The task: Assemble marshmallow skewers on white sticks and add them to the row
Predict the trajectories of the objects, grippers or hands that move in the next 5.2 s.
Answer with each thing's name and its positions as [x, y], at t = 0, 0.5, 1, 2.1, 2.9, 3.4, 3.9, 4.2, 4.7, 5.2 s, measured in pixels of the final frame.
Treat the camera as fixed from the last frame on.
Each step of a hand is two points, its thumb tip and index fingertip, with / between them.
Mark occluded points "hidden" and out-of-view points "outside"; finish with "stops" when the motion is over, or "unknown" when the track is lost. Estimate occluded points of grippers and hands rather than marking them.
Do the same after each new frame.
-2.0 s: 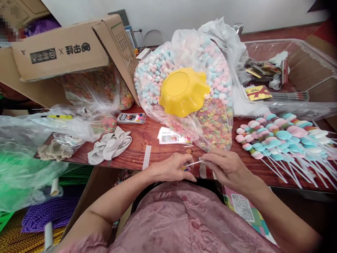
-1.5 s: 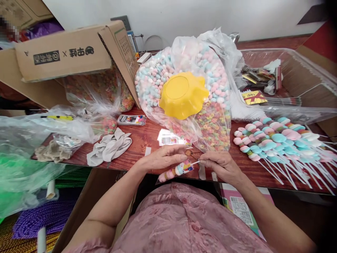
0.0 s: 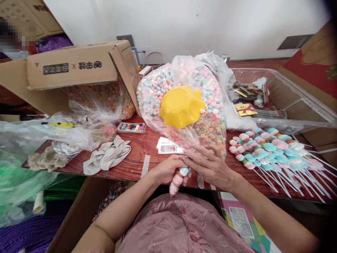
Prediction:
wrapped marshmallow skewer: [179, 179] [189, 171] [181, 186] [189, 178] [184, 178] [183, 181] [185, 178] [186, 181] stops
gold twist tie: hidden hidden hidden [212, 181] [193, 173] [198, 175] [195, 173] [194, 173] [189, 172] [190, 172]
left hand: [190, 166]/[189, 170] [187, 173]/[186, 180] [188, 191]/[185, 194] [195, 170]/[193, 173] [190, 173]/[189, 177] [190, 171]/[190, 175] [193, 178]/[194, 176] [192, 177]/[194, 177] [190, 173]/[190, 178] [190, 173]/[187, 176]
right hand: [194, 166]/[182, 162] [194, 170]/[193, 175] [189, 185]/[190, 191] [209, 177]/[203, 174] [191, 174]/[182, 168] [195, 174]/[196, 173] [194, 173]/[191, 174] [193, 173]/[192, 175] [192, 174]/[190, 175] [191, 174]/[183, 171]

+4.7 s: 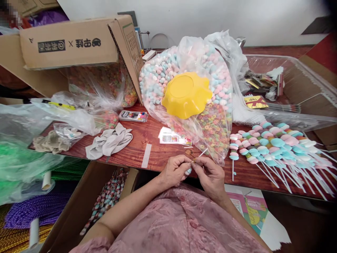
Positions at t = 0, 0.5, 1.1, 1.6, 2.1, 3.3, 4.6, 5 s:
wrapped marshmallow skewer: [188, 171] [187, 171] [188, 169] [187, 174] [181, 186] [202, 158] hidden hidden
gold twist tie: [193, 162] [193, 162] [193, 162] [196, 168] hidden hidden hidden hidden
left hand: [193, 163]/[193, 168] [193, 163]/[190, 166] [194, 159]/[191, 165] [197, 170]/[193, 171] [192, 191]/[189, 177] [194, 151]/[198, 141] [178, 145]/[178, 145] [178, 140]/[178, 143]
right hand: [195, 164]/[193, 165] [194, 164]/[186, 161] [195, 165]/[195, 169] [200, 169]/[200, 178] [202, 192]/[193, 191] [189, 162]/[190, 170] [204, 165]/[198, 165] [233, 161]/[235, 164]

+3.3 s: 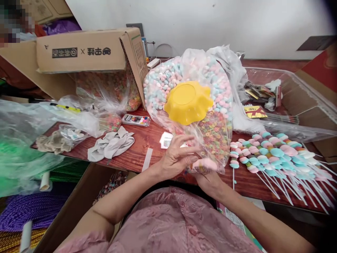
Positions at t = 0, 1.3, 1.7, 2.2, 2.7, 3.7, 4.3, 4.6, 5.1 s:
pink and blue marshmallow skewer: [234, 156] [234, 156] [234, 155] [246, 156] [239, 181] hidden [198, 162] [184, 149] [182, 154]
clear printed candy wrapper: hidden [180, 145] [182, 144] [184, 146] [184, 146] [180, 160] [178, 156] [181, 162] [183, 167]
left hand: [195, 157]/[199, 148] [179, 151]/[179, 151] [179, 146]/[179, 148] [179, 144]/[178, 147] [176, 144]/[178, 146] [176, 160]/[175, 162] [179, 155]/[178, 159] [181, 162]/[182, 164] [182, 168]/[184, 169]
right hand: [189, 169]/[190, 177] [204, 172]/[198, 172] [233, 169]/[235, 173] [267, 180]/[263, 176] [266, 191]/[259, 196] unknown

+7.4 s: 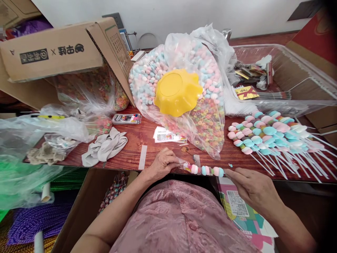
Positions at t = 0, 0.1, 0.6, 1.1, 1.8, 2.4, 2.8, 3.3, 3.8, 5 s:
pink and blue marshmallow skewer: [207, 171] [208, 170] [209, 168] [209, 175] [197, 169] [192, 162] [190, 162] [185, 163] [182, 164] [178, 157]
clear printed candy wrapper: [184, 167] [184, 166] [187, 164] [187, 166] [184, 165] [181, 159] [181, 159] [177, 158] [179, 164] [176, 157]
left hand: [181, 164]/[182, 166] [181, 164]/[182, 166] [182, 163]/[182, 166] [183, 164]/[183, 165] [182, 163]/[182, 166] [178, 159]/[181, 158] [179, 156]/[177, 156] [175, 155]/[172, 156] [176, 163]/[177, 162] [174, 159]/[173, 159]
right hand: [235, 177]/[223, 172] [237, 175]/[224, 170] [235, 177]/[222, 172] [237, 187]/[224, 182] [215, 175]/[209, 174] [211, 170]/[206, 169] [208, 170]/[205, 174] [204, 172]/[202, 178] [199, 166]/[197, 171] [203, 157]/[201, 164]

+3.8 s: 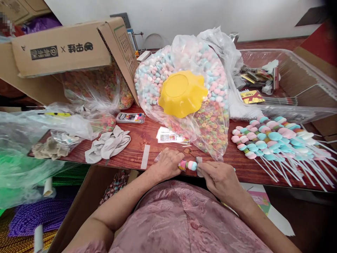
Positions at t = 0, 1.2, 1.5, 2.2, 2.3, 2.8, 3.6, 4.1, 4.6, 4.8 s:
pink and blue marshmallow skewer: [185, 165] [182, 159] [183, 160] [181, 164] [182, 165] [183, 168] stops
clear printed candy wrapper: [182, 165] [179, 158] [179, 159] [178, 163] [179, 165] [180, 167] [183, 168] stops
left hand: [179, 164]/[180, 163] [177, 160]/[176, 160] [174, 157]/[173, 158] [176, 164]/[175, 164] [177, 165]/[175, 165] [178, 166]/[176, 168] [193, 183]/[190, 175] [191, 181]/[185, 175] [192, 188]/[179, 178] [193, 187]/[179, 177]
right hand: [202, 168]/[200, 173] [207, 159]/[204, 167] [210, 159]/[219, 172] [209, 175]/[204, 178] [210, 176]/[206, 179] [212, 177]/[211, 182] [211, 172]/[205, 172] [210, 169]/[207, 174] [210, 171]/[207, 176] [209, 172]/[206, 178]

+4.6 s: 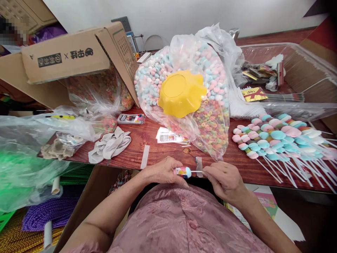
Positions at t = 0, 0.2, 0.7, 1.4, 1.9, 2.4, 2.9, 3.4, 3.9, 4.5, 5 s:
pink and blue marshmallow skewer: [182, 171] [182, 170] [180, 171] [175, 165] [176, 167] [182, 169] [179, 165] [177, 156] [176, 157] [177, 161] [178, 161]
clear printed candy wrapper: [181, 171] [180, 170] [179, 171] [173, 164] [174, 166] [181, 169] [177, 164] [173, 156] [174, 157] [176, 161] [176, 162]
left hand: [189, 188]/[177, 179] [191, 187]/[177, 177] [188, 183]/[178, 175] [171, 160]/[168, 163] [172, 161]/[170, 163] [176, 162]/[176, 164] [172, 160]/[172, 161] [167, 154]/[167, 155] [170, 155]/[169, 157] [173, 160]/[172, 160] [180, 166]/[175, 164]
right hand: [208, 171]/[205, 176] [207, 172]/[204, 178] [202, 176]/[200, 184] [199, 176]/[197, 181] [196, 171]/[192, 169] [187, 163]/[188, 170] [192, 153]/[192, 156] [200, 160]/[199, 167] [198, 160]/[198, 168] [201, 164]/[197, 170] [201, 163]/[196, 170]

